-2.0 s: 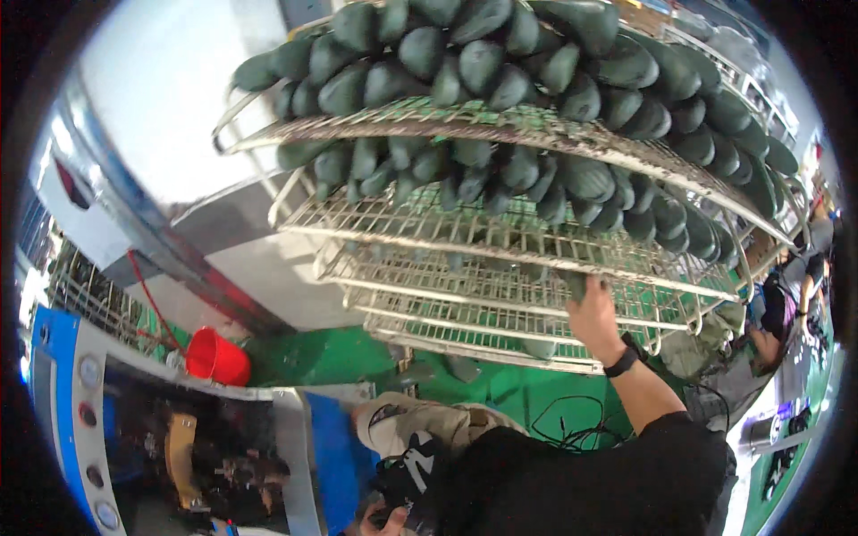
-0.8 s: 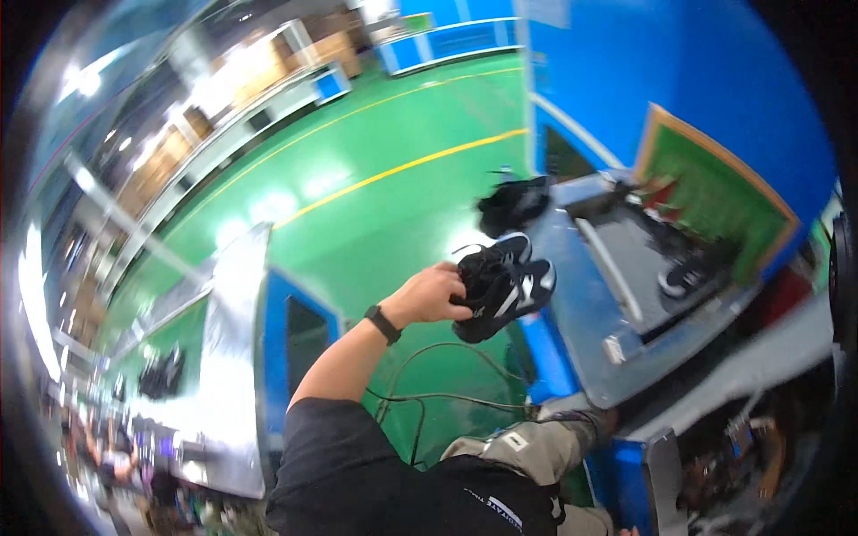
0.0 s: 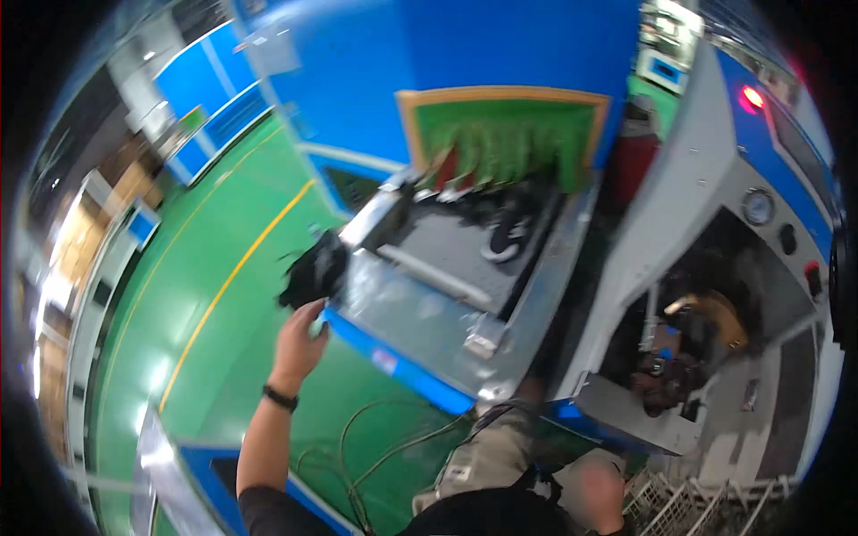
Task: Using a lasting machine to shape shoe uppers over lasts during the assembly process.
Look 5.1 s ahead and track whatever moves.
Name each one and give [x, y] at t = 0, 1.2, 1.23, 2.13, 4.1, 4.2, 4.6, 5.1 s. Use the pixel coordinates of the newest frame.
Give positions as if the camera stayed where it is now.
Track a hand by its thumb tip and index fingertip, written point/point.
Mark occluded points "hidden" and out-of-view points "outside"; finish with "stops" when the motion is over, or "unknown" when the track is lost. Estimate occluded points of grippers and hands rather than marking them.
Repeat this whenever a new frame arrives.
black sneaker with white logo: [508, 233] [613, 470] [614, 473] [715, 390] hidden hidden hidden [363, 277]
left hand: [324, 328]/[318, 307] [595, 473]/[583, 468] [594, 479]/[584, 473] [598, 469]/[586, 469] [520, 331]/[526, 313] [552, 342]/[558, 325] [498, 291]/[497, 275] [468, 237]/[442, 236]
right hand: [589, 474]/[593, 467] [604, 496]/[659, 462] [608, 499]/[659, 462] [715, 354]/[740, 317] outside outside unknown

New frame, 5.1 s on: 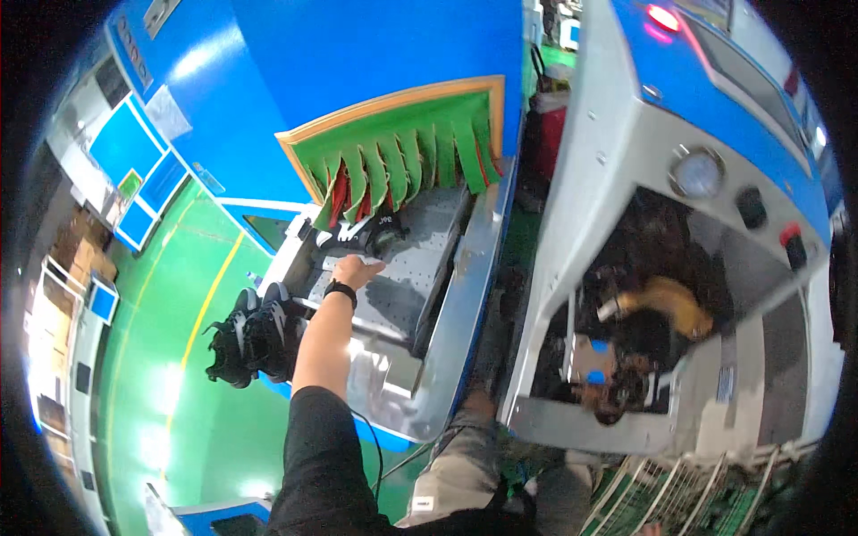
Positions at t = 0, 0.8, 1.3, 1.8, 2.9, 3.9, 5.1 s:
black sneaker with white logo: [359, 236] [551, 456] outside [697, 416] [631, 507] [675, 377] [544, 517]
green shoe last: hidden hidden [549, 478] hidden [622, 458] hidden [653, 402]
left hand: [383, 266]/[360, 270] [451, 438]/[468, 447] [530, 529]/[524, 517] [594, 456]/[583, 468] [587, 529]/[571, 522] [604, 438]/[617, 434] [524, 533]/[527, 511]
right hand: outside/[661, 533] [510, 504]/[574, 426] [599, 497]/[577, 481] [687, 410]/[726, 333] [650, 477]/[647, 438] [669, 362]/[695, 296] [649, 418]/[654, 376]

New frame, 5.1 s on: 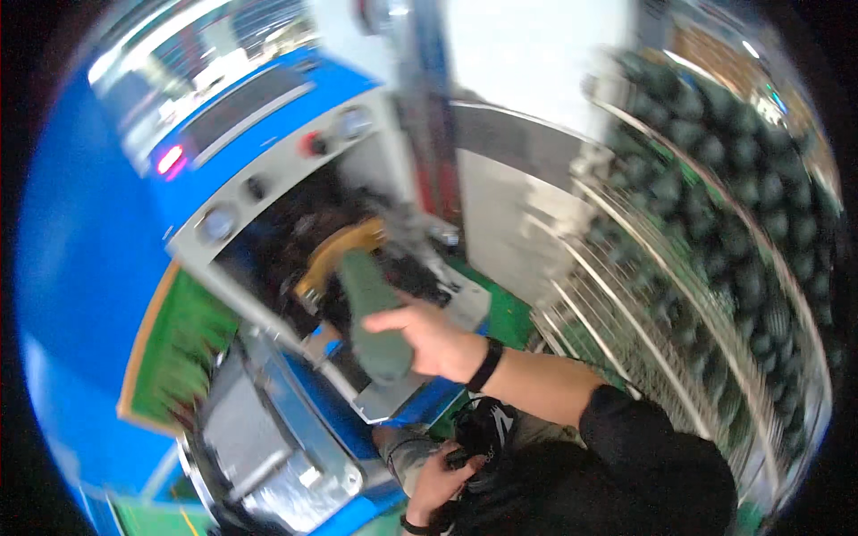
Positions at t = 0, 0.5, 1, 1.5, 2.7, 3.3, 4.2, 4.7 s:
black sneaker with white logo: [483, 435] [508, 429] [533, 419] [287, 469] hidden hidden hidden hidden
green shoe last: [373, 316] [685, 361] hidden hidden hidden hidden hidden hidden
black sneaker with white logo: hidden hidden hidden hidden [215, 372] [215, 372] [346, 442] [455, 387]
left hand: [480, 458]/[468, 446] [494, 449]/[484, 440] [505, 440]/[500, 431] [289, 520]/[274, 510] unknown
right hand: [372, 327]/[360, 305] [668, 387]/[691, 364] [744, 450]/[752, 446] [690, 369]/[689, 343] [455, 426]/[441, 418] [516, 395]/[511, 386] [388, 478]/[347, 392] [467, 356]/[434, 332]

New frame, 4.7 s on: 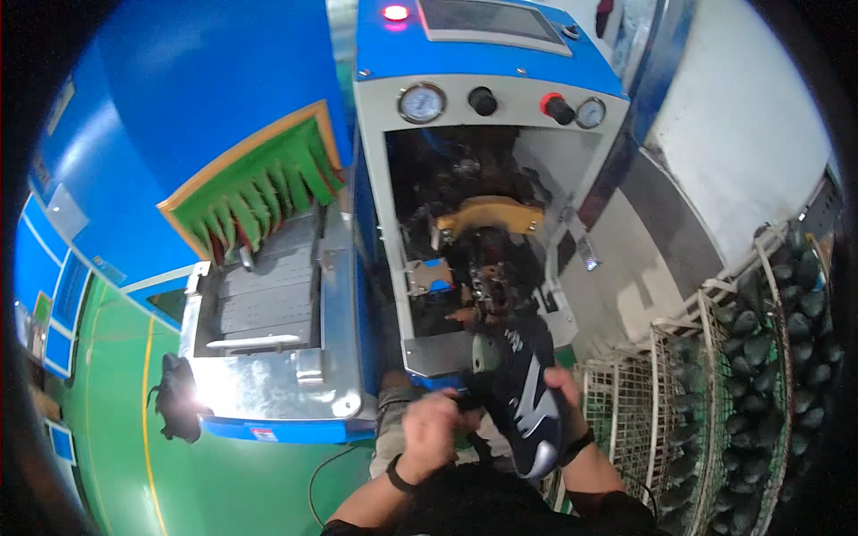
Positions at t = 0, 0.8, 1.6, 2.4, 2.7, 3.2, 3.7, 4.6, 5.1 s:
black sneaker with white logo: [523, 395] [522, 263] [558, 365] hidden hidden [205, 381] stops
green shoe last: [485, 352] hidden [528, 283] [607, 347] [672, 364] hidden hidden hidden hidden
black sneaker with white logo: [245, 255] [245, 255] [245, 255] [245, 255] [245, 255] [245, 255] [264, 256] [541, 377] [526, 277]
green shoe last: hidden hidden hidden hidden hidden hidden [270, 212] [509, 331] [510, 312]
left hand: [463, 396]/[468, 409] [476, 400]/[469, 411] [493, 388]/[514, 386] [290, 424]/[285, 412] [198, 406]/[186, 397] [242, 309]/[220, 305] [261, 288]/[273, 285] [503, 454]/[493, 460] [475, 341]/[480, 350]
right hand: [546, 375]/[529, 335] [503, 252]/[508, 194] [550, 412]/[568, 371] [632, 379]/[611, 359] [673, 386]/[660, 375] [670, 374]/[671, 368] [536, 367]/[534, 371] [556, 370]/[542, 331] [522, 276]/[514, 220]

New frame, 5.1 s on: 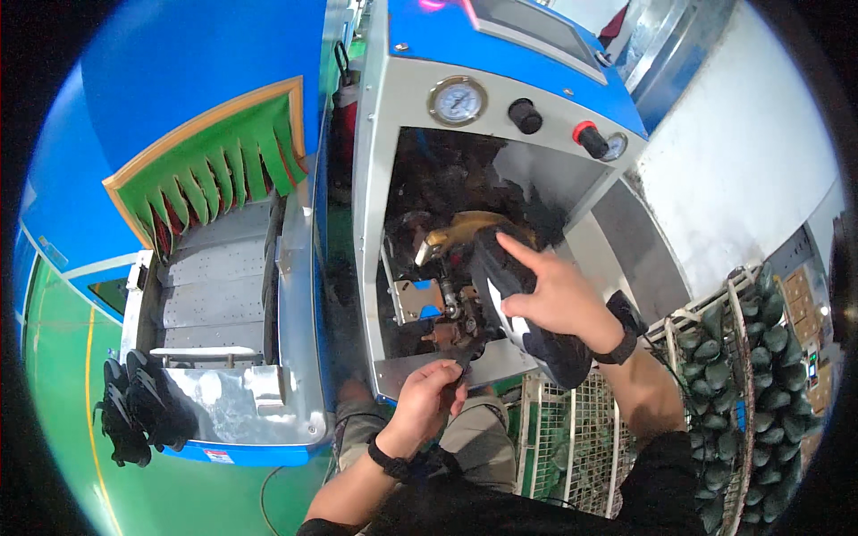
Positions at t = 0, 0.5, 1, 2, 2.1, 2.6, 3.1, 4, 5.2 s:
black sneaker with white logo: [161, 399] [161, 399] [161, 399] hidden hidden hidden [164, 371] hidden hidden
black sneaker with white logo: [530, 306] [514, 290] [573, 375] [497, 464] [502, 466] [337, 425] [163, 405] hidden hidden
green shoe last: [501, 337] [505, 316] [510, 294] [634, 411] [635, 418] hidden hidden hidden hidden
left hand: [457, 363]/[462, 373] [467, 358]/[475, 371] [509, 402]/[517, 385] [470, 472]/[458, 463] [474, 472]/[463, 464] [271, 463]/[267, 447] [191, 426]/[177, 425] unknown
right hand: [514, 299]/[508, 237] [507, 272]/[510, 210] [558, 393]/[591, 347] [638, 427]/[629, 408] [642, 428]/[638, 408] [625, 414]/[622, 423] [525, 375]/[520, 384] [438, 387]/[438, 393] [459, 398]/[462, 396]

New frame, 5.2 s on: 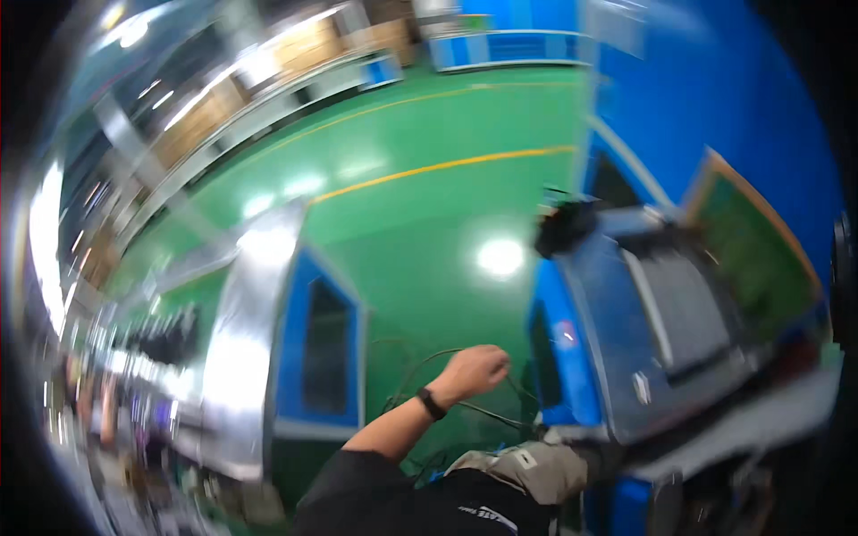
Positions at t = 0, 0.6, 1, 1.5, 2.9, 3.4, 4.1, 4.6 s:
left hand: [504, 368]/[502, 362] [633, 382]/[642, 353] [631, 378]/[637, 352] [631, 371]/[634, 350] [630, 367]/[632, 347] [630, 368]/[632, 349] [629, 368]/[631, 349] [636, 367]/[634, 352]

